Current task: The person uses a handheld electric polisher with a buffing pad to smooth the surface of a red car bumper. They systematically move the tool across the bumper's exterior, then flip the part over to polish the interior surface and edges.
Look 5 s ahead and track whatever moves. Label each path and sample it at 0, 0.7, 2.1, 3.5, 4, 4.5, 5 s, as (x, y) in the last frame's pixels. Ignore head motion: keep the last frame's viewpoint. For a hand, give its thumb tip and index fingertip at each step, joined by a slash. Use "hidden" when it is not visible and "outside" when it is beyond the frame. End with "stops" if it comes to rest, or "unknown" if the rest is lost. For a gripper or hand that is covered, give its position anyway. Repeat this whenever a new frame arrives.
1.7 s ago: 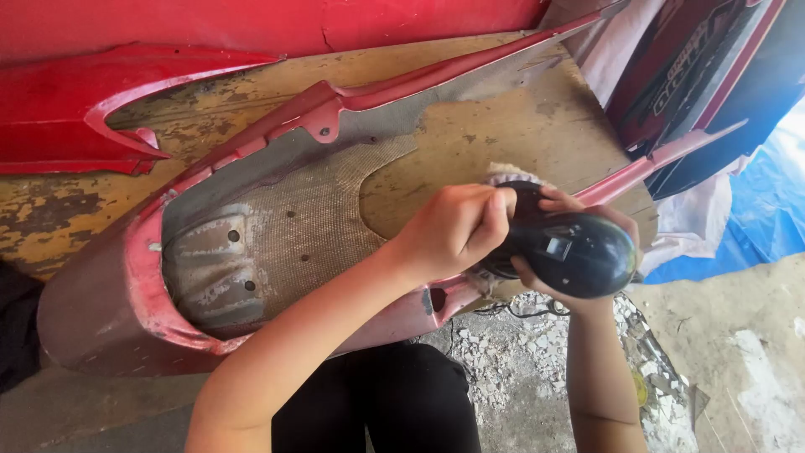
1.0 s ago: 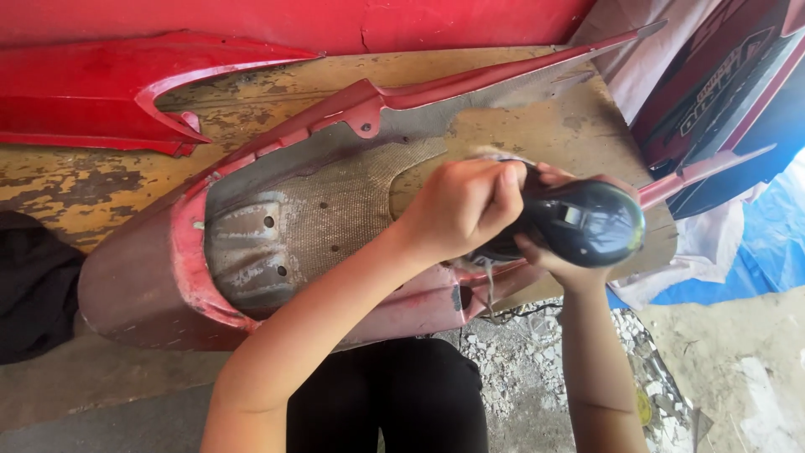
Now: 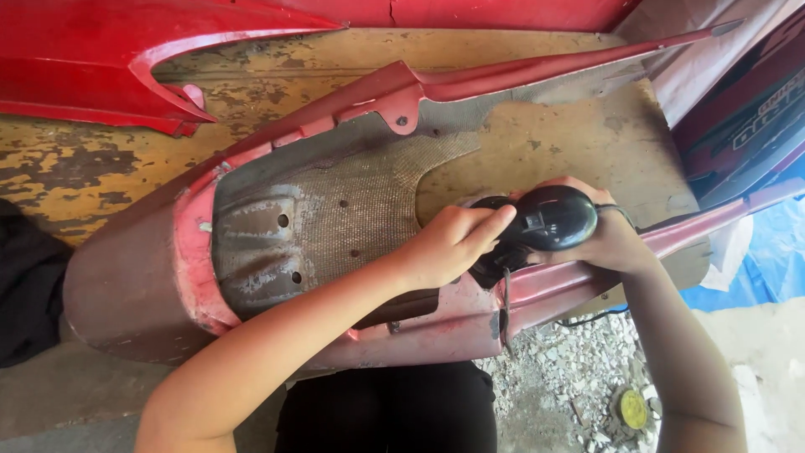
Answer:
black electric polisher with buffing pad: (528, 226) (508, 228) (426, 228) (400, 257) (380, 266) (343, 275) (307, 270)
left hand: (507, 214)/(494, 246) (486, 222)/(473, 258) (392, 218)/(372, 256) (366, 266)/(357, 298) (346, 282)/(336, 315) (299, 290)/(280, 323) (254, 269)/(240, 310)
right hand: (531, 261)/(529, 202) (517, 256)/(507, 204) (436, 252)/(426, 199) (417, 272)/(398, 227) (403, 279)/(383, 237) (367, 285)/(349, 244) (334, 293)/(315, 239)

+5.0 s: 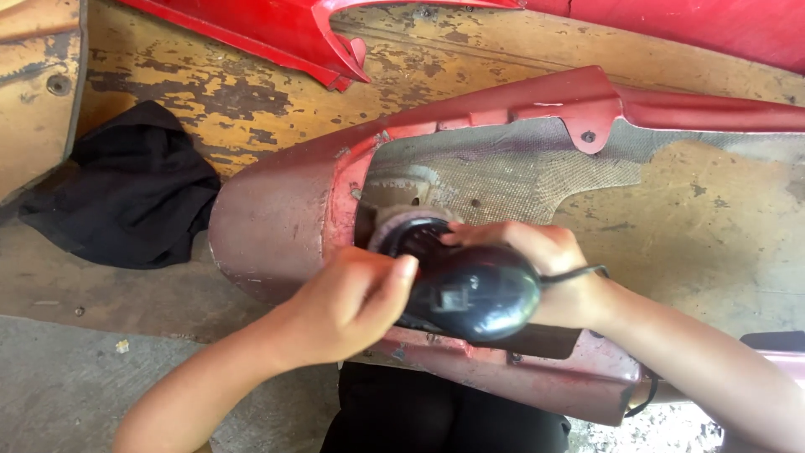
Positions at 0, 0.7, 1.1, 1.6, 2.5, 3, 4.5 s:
black electric polisher with buffing pad: (455, 279) (455, 275) (427, 242) (441, 203) (448, 234) (450, 189) (519, 200)
left hand: (409, 267)/(379, 301) (400, 251)/(376, 286) (353, 191)/(369, 225) (378, 144)/(394, 183) (417, 170)/(405, 219) (398, 129)/(411, 154) (501, 142)/(465, 183)
right hand: (470, 307)/(470, 248) (469, 305)/(461, 237) (436, 282)/(447, 213) (446, 244)/(458, 164) (458, 277)/(464, 199) (458, 230)/(471, 152) (517, 240)/(527, 170)

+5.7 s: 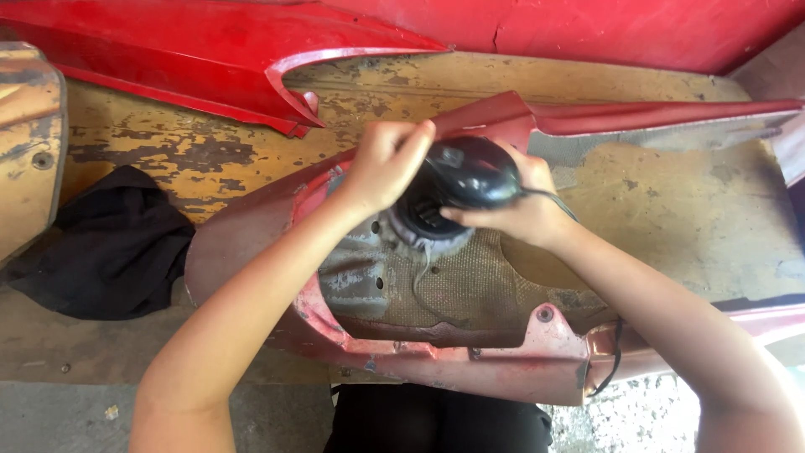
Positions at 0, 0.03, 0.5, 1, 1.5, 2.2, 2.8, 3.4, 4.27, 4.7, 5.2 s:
black electric polisher with buffing pad: (455, 185) (449, 181) (451, 188) (450, 203) (453, 218) (486, 211) (521, 222) (532, 194) (507, 195) (567, 225) (440, 179)
left hand: (430, 127)/(413, 163) (423, 123)/(409, 159) (421, 139)/(413, 169) (414, 155)/(401, 193) (418, 173)/(401, 210) (452, 154)/(432, 193) (496, 172)/(474, 209) (511, 138)/(486, 169) (494, 134)/(483, 154) (555, 143)/(518, 181) (414, 102)/(401, 136)
right hand: (451, 217)/(457, 151) (445, 213)/(452, 149) (434, 219)/(446, 161) (438, 236)/(444, 175) (442, 253)/(448, 197) (476, 242)/(481, 187) (508, 260)/(514, 201) (515, 226)/(533, 165) (503, 229)/(527, 172) (555, 261)/(580, 191) (430, 215)/(445, 145)

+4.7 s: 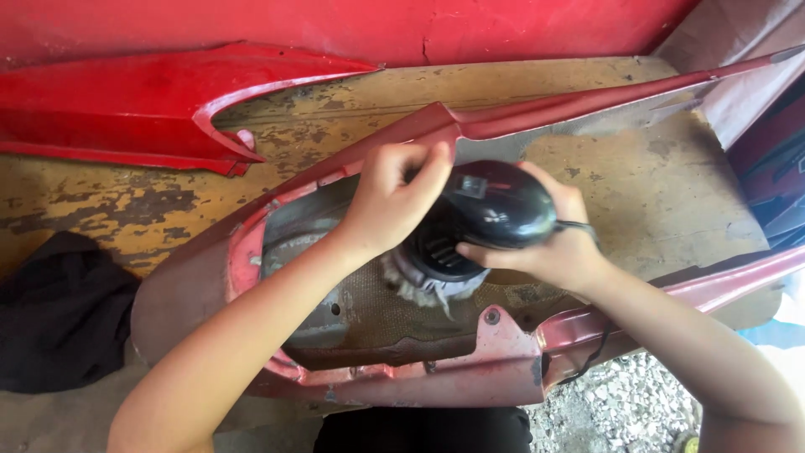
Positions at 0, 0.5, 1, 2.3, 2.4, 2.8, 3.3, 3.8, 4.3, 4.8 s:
black electric polisher with buffing pad: (474, 220) (357, 196) (345, 168) (313, 152) (317, 151) (311, 150) (288, 156) (254, 170) (233, 165) (212, 184)
left hand: (447, 150)/(427, 187) (320, 131)/(317, 162) (303, 111)/(316, 143) (272, 87)/(286, 128) (275, 84)/(287, 124) (260, 77)/(272, 122) (228, 83)/(245, 132) (175, 91)/(204, 142) (135, 101)/(184, 145) (111, 139)/(164, 132)
right hand: (470, 254)/(481, 188) (351, 230)/(353, 164) (342, 201)/(352, 133) (309, 183)/(300, 104) (320, 179)/(310, 111) (317, 177)/(312, 127) (284, 187)/(285, 133) (256, 197)/(252, 138) (234, 195)/(226, 137) (212, 214)/(195, 156)

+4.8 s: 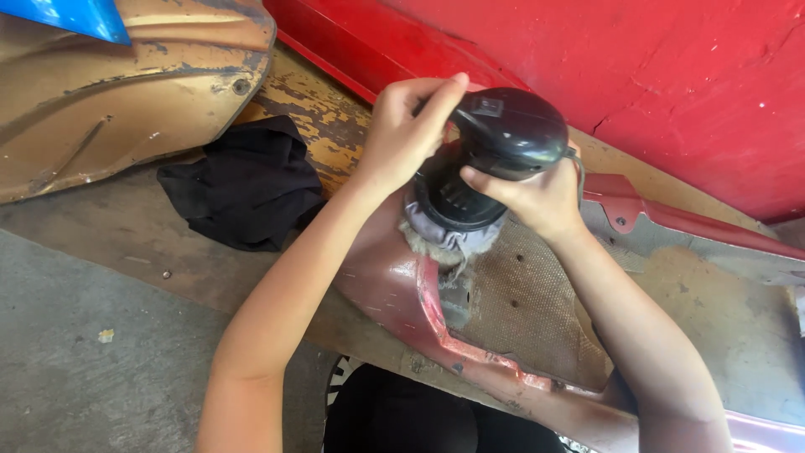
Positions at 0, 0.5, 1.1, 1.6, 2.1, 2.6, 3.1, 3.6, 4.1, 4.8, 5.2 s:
black electric polisher with buffing pad: (488, 156) (497, 148) (449, 131) (444, 121) (414, 135) (396, 135) (390, 128) (393, 131) (379, 155) (356, 186) (340, 207)
left hand: (458, 81)/(479, 96) (465, 74)/(466, 122) (397, 53)/(395, 101) (385, 43)/(380, 95) (346, 70)/(352, 117) (332, 70)/(339, 110) (325, 58)/(333, 103) (324, 63)/(329, 109) (309, 96)/(311, 141) (275, 135)/(302, 157) (240, 159)/(275, 175)
right hand: (469, 177)/(486, 127) (481, 168)/(497, 122) (433, 147)/(447, 100) (425, 143)/(437, 88) (397, 161)/(409, 98) (379, 148)/(391, 98) (373, 142)/(385, 91) (372, 153)/(382, 98) (363, 185)/(362, 124) (339, 215)/(327, 150) (321, 235)/(318, 149)

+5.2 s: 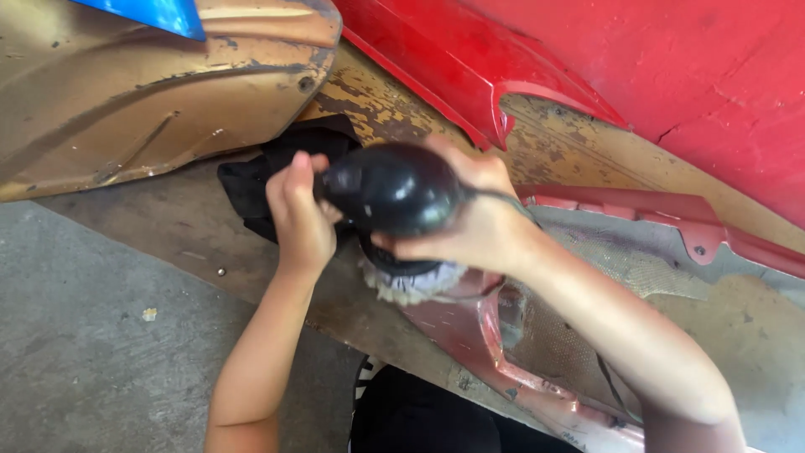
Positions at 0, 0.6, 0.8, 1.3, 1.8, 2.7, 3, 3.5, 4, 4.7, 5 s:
black electric polisher with buffing pad: (398, 211) (383, 262) (433, 321) (470, 341) (502, 405) (567, 412) outside outside outside outside outside
left hand: (296, 157)/(327, 173) (248, 241)/(287, 235) (311, 308)/(350, 307) (357, 322)/(381, 306) (391, 386)/(403, 367) (497, 327)/(501, 331) (542, 408)/(513, 401) (542, 439)/(513, 430) (562, 444)/(522, 437) outside (631, 451)/(592, 436)
right hand: (384, 244)/(387, 155) (410, 312)/(413, 235) (456, 355)/(468, 290) (486, 394)/(512, 332) (510, 452)/(545, 413) outside/(630, 403) outside/(628, 446) outside outside outside outside

